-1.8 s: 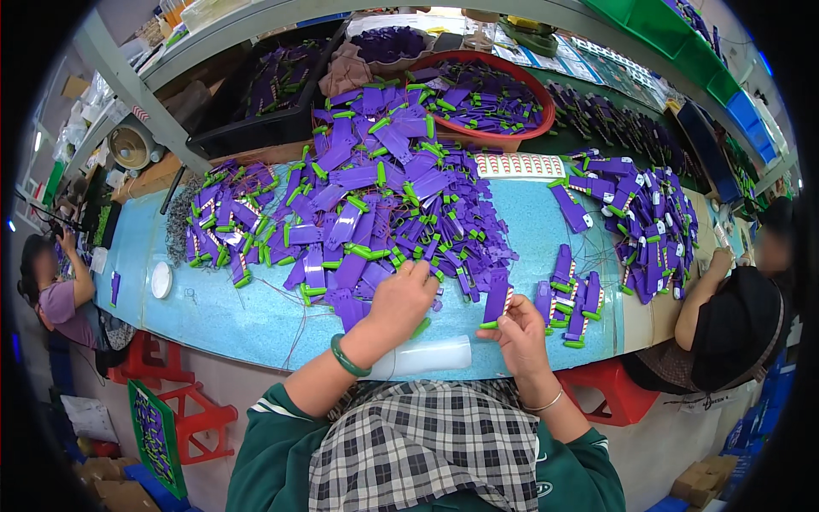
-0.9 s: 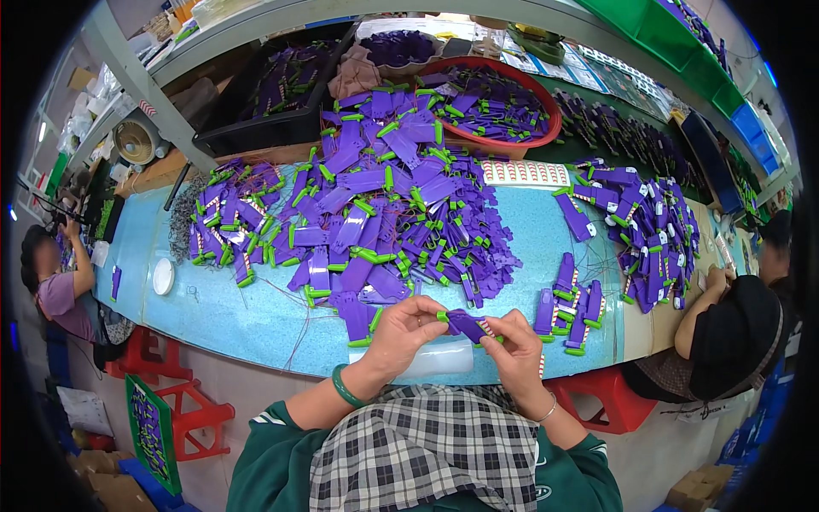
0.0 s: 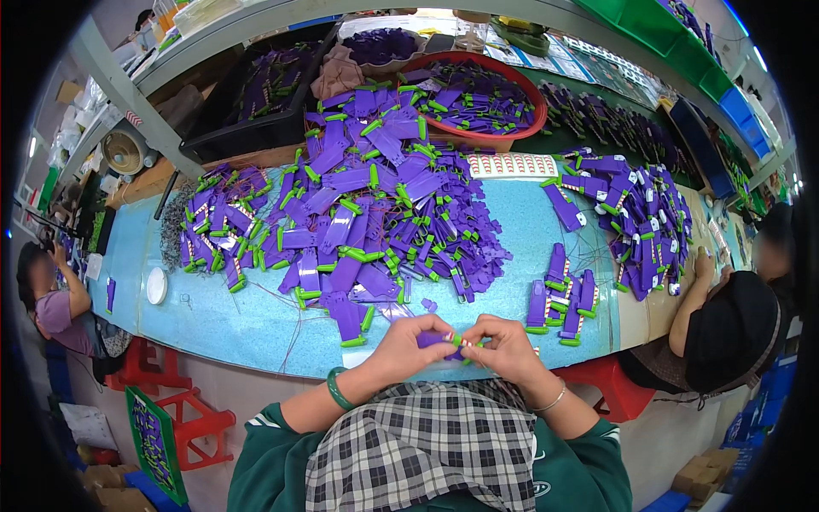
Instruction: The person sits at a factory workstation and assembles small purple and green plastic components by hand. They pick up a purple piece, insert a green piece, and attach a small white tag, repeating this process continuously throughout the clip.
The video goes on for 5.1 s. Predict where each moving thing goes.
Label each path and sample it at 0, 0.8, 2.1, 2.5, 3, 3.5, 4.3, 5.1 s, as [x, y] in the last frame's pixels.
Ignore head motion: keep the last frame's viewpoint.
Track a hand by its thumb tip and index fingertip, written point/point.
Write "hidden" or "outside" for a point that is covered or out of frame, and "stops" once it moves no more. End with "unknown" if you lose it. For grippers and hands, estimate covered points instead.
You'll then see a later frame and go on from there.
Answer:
purple plastic body with green end: [438, 343] [358, 287] [449, 344] [572, 270] hidden hidden hidden hidden
purple plastic body with green end: [395, 312] [395, 312] [395, 312] [406, 321] [387, 281] [339, 255] [374, 338] [348, 275]
empty white backing sheet: [422, 357] [422, 357] [422, 357] [422, 357] [422, 357] [398, 360] hidden hidden
purple plastic body with green end: [536, 307] [536, 307] [536, 307] [536, 307] [531, 288] [530, 266] stops
purple plastic body with green end: [557, 266] [557, 266] [557, 266] [557, 266] [555, 252] [550, 240] hidden hidden
purple plastic body with green end: [587, 293] [587, 293] [587, 293] [585, 283] [581, 270] [568, 249] hidden hidden
left hand: [450, 349]/[452, 339] [375, 285]/[377, 276] [463, 348]/[458, 352] [395, 325]/[407, 312] [382, 294]/[395, 282] [329, 277]/[333, 240] [369, 355]/[372, 351] [361, 288]/[371, 278]
right hand: [462, 352]/[459, 342] [485, 277]/[491, 269] [456, 333]/[463, 334] [560, 282]/[572, 259] [523, 313]/[554, 275] [454, 370]/[447, 346] [542, 435]/[540, 430] [536, 187]/[533, 183]

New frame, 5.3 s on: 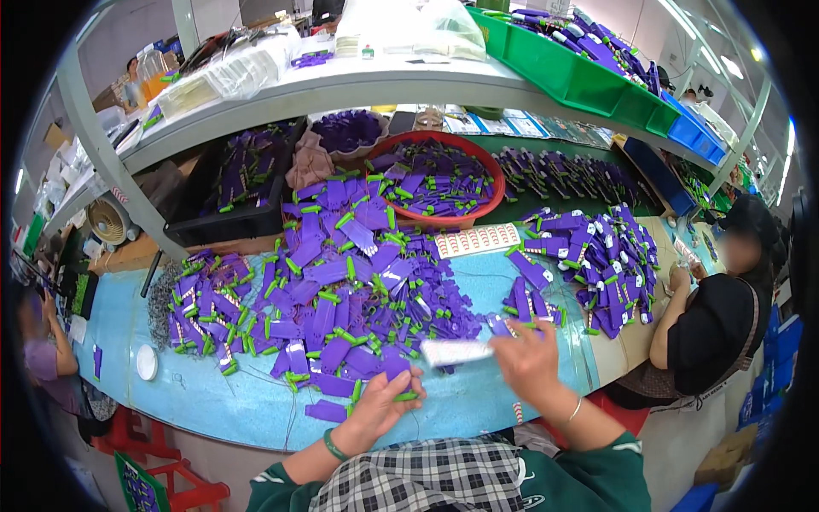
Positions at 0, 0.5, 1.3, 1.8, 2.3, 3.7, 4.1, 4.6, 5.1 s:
purple plastic body with green end: [397, 371] [395, 396] [385, 400] [390, 398] [387, 389] [405, 394] [412, 397] [427, 411] [415, 411]
sheet of red and white stickers: [458, 351] [453, 397] [452, 404] [458, 413] [446, 412] stops
left hand: [405, 376]/[415, 372] [417, 397]/[415, 396] [409, 401]/[406, 402] [409, 400]/[413, 404] [400, 395]/[400, 389] [420, 409]/[425, 380] [428, 413]/[432, 394] [430, 402]/[434, 436] [411, 418]/[412, 421]
right hand: [502, 351]/[496, 343] [426, 400]/[429, 386] [521, 396]/[533, 392] [417, 404]/[422, 398] [431, 386]/[434, 382] [423, 403]/[429, 398] [433, 403]/[442, 402] [418, 409]/[413, 405] [432, 388]/[421, 375]

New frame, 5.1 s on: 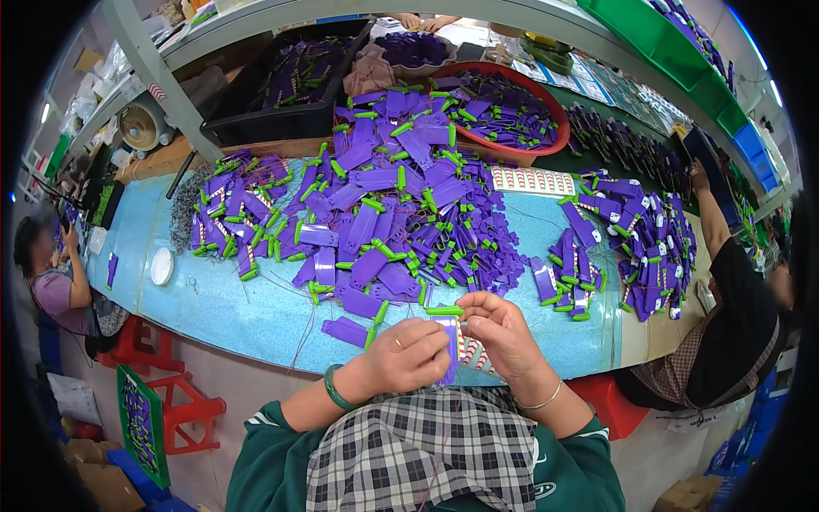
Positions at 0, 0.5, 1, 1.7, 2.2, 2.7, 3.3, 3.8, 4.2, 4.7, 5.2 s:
purple plastic body with green end: [445, 343] [455, 359] [450, 356] [474, 321] [461, 314] [464, 316] [456, 348] [471, 321] [464, 342] [438, 343] [333, 277]
thin purple insert with green tip: hidden hidden hidden [439, 303] [445, 324] [432, 313] [443, 331] [440, 318] [439, 332] [458, 357] hidden
left hand: [437, 352]/[440, 355] [439, 366]/[442, 373] [433, 357]/[444, 354] [431, 311]/[430, 299] [443, 330]/[443, 314] [427, 316]/[429, 301] [450, 342]/[452, 331] [442, 328]/[445, 314] [439, 345]/[443, 332] [450, 351]/[452, 343] [348, 268]/[353, 267]
right hand: [467, 322]/[457, 305] [450, 334]/[459, 348] [474, 366]/[474, 368] [476, 337]/[470, 308] [465, 331]/[455, 317] [470, 335]/[473, 307] [457, 333]/[454, 347] [483, 335]/[480, 316] [479, 351]/[472, 335] [467, 365]/[468, 356] [479, 321]/[473, 314]

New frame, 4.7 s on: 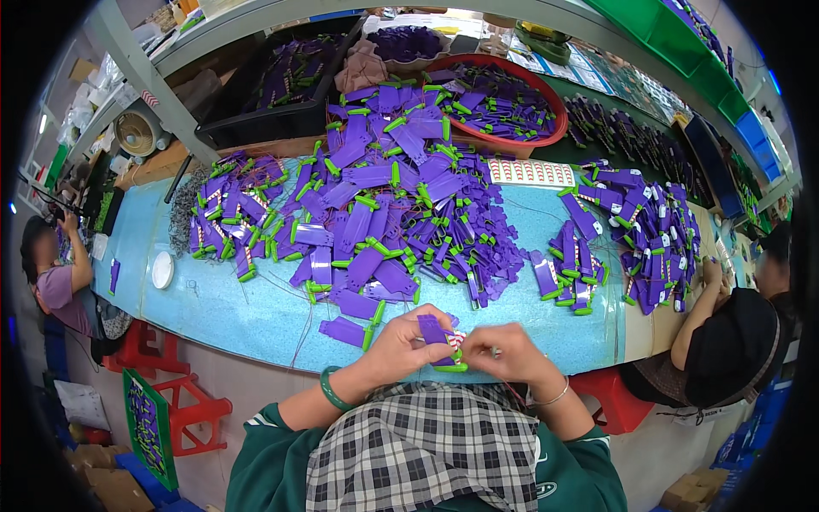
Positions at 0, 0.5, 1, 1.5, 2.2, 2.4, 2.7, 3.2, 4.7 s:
purple plastic body with green end: [436, 340] [327, 277] [429, 313] [449, 341] [539, 313] [563, 303] stops
purple plastic body with green end: hidden hidden hidden hidden hidden [364, 249] [383, 299] [422, 325] [432, 317]
left hand: [448, 348]/[450, 340] [342, 266]/[347, 266] [430, 318]/[432, 316] [454, 346]/[451, 343] [384, 283]/[392, 270] [370, 258]/[372, 253] [388, 298]/[394, 286] [437, 336]/[437, 337] [437, 335]/[447, 309]
right hand: [466, 363]/[467, 353] [478, 317]/[471, 310] [467, 321]/[466, 316] [455, 335]/[462, 332] [507, 319]/[512, 304] [451, 345]/[455, 332] [444, 340]/[446, 333] [451, 328]/[452, 309] [450, 333]/[455, 330]

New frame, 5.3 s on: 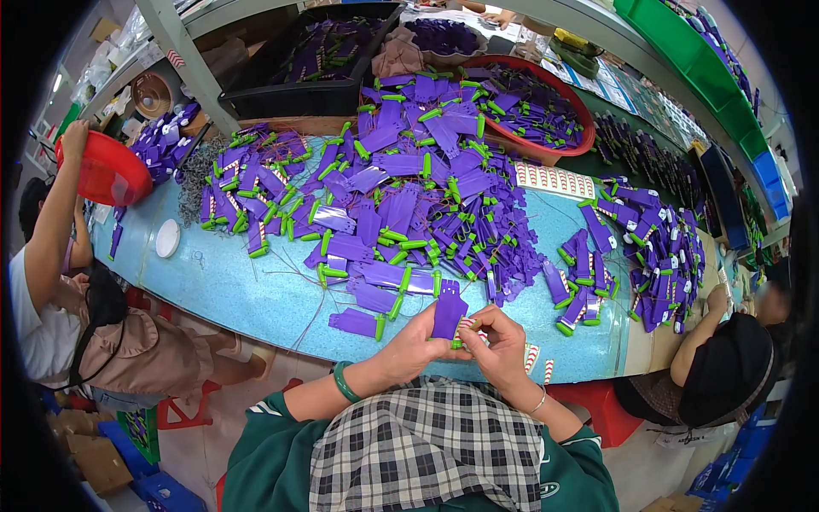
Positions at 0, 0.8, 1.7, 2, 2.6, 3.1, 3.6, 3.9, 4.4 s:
purple plastic body with green end: [449, 315] [461, 336] [454, 339] [458, 352] [507, 299] [458, 333] [473, 315] [474, 324] [449, 350]
thin purple insert with green tip: hidden hidden hidden hidden hidden [442, 279] [443, 301] [449, 309] [472, 354]
left hand: [458, 338]/[468, 312] [458, 319]/[473, 350] [445, 353]/[444, 358] [443, 356]/[446, 360] [444, 293]/[443, 287] [449, 321]/[446, 317] [445, 315]/[446, 297] [446, 323]/[451, 309] [461, 357]/[460, 344]
right hand: [459, 332]/[467, 329] [443, 347]/[448, 318] [459, 320]/[458, 327] [454, 332]/[452, 358] [499, 318]/[501, 310] [470, 346]/[461, 326] [481, 331]/[484, 306] [482, 341]/[478, 319] [476, 358]/[472, 335]

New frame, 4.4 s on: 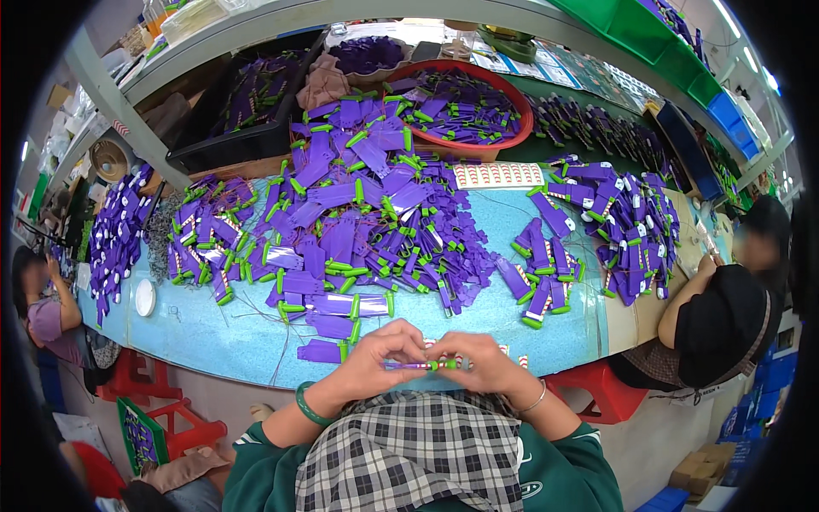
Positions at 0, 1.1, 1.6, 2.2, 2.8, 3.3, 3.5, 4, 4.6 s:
purple plastic body with green end: [412, 365] [374, 310] [428, 346] [432, 353] [432, 350] hidden hidden hidden hidden
purple plastic body with green end: hidden hidden hidden hidden hidden [325, 302] [327, 303] [407, 335] [398, 317]
small purple plastic cap: hidden [462, 298] [438, 338] [441, 344] hidden hidden hidden hidden hidden
left hand: [424, 369]/[421, 357] [380, 307]/[390, 301] [437, 357]/[433, 346] [439, 362]/[435, 353] [442, 358]/[445, 354] [346, 309]/[330, 301] [341, 314]/[325, 307] [418, 346]/[421, 345] [402, 330]/[408, 306]
right hand: [442, 368]/[431, 347] [473, 304]/[467, 295] [439, 346]/[445, 327] [443, 352]/[450, 333] [443, 340]/[448, 336] [460, 346]/[463, 327] [435, 350]/[437, 338] [433, 348]/[436, 341] [419, 339]/[426, 335]

